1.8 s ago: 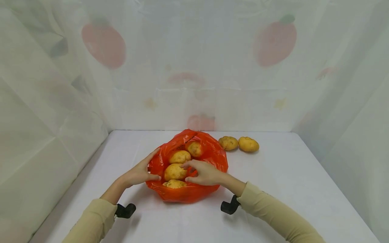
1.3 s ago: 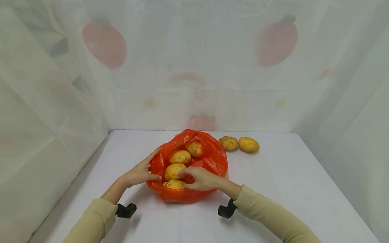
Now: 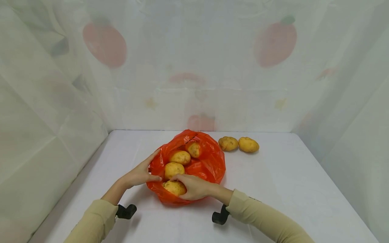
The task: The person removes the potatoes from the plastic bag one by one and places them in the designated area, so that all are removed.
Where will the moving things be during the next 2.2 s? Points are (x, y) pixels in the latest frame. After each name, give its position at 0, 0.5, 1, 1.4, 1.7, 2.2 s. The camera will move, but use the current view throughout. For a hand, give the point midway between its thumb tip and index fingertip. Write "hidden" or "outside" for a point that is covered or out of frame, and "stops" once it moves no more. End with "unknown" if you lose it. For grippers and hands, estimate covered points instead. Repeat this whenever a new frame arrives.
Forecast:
yellow potato: (175, 188) (177, 186) (181, 182) (186, 174) (191, 166) (203, 150)
right hand: (169, 190) (172, 188) (178, 183) (183, 174) (189, 166) (204, 151)

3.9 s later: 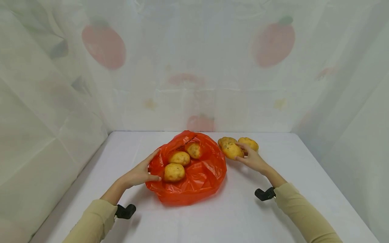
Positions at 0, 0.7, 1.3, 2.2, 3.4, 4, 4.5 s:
right hand: (231, 151) (230, 155) (230, 156) (230, 156) (227, 145) (219, 143) (206, 146)

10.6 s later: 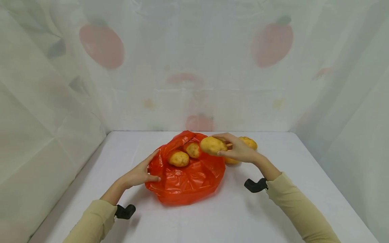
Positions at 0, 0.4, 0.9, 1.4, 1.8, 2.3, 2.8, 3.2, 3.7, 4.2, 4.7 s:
yellow potato: (213, 146) (224, 144) (240, 146) (250, 150) (252, 155) stops
right hand: (211, 146) (223, 145) (238, 146) (249, 150) (251, 155) (251, 157) (251, 158) (250, 158) (251, 156) (248, 151) (238, 147)

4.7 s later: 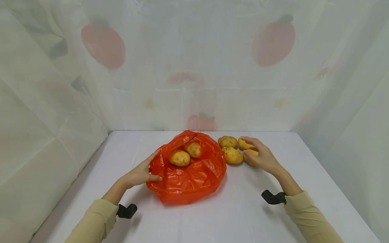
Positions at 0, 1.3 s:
right hand: (240, 147) (195, 140)

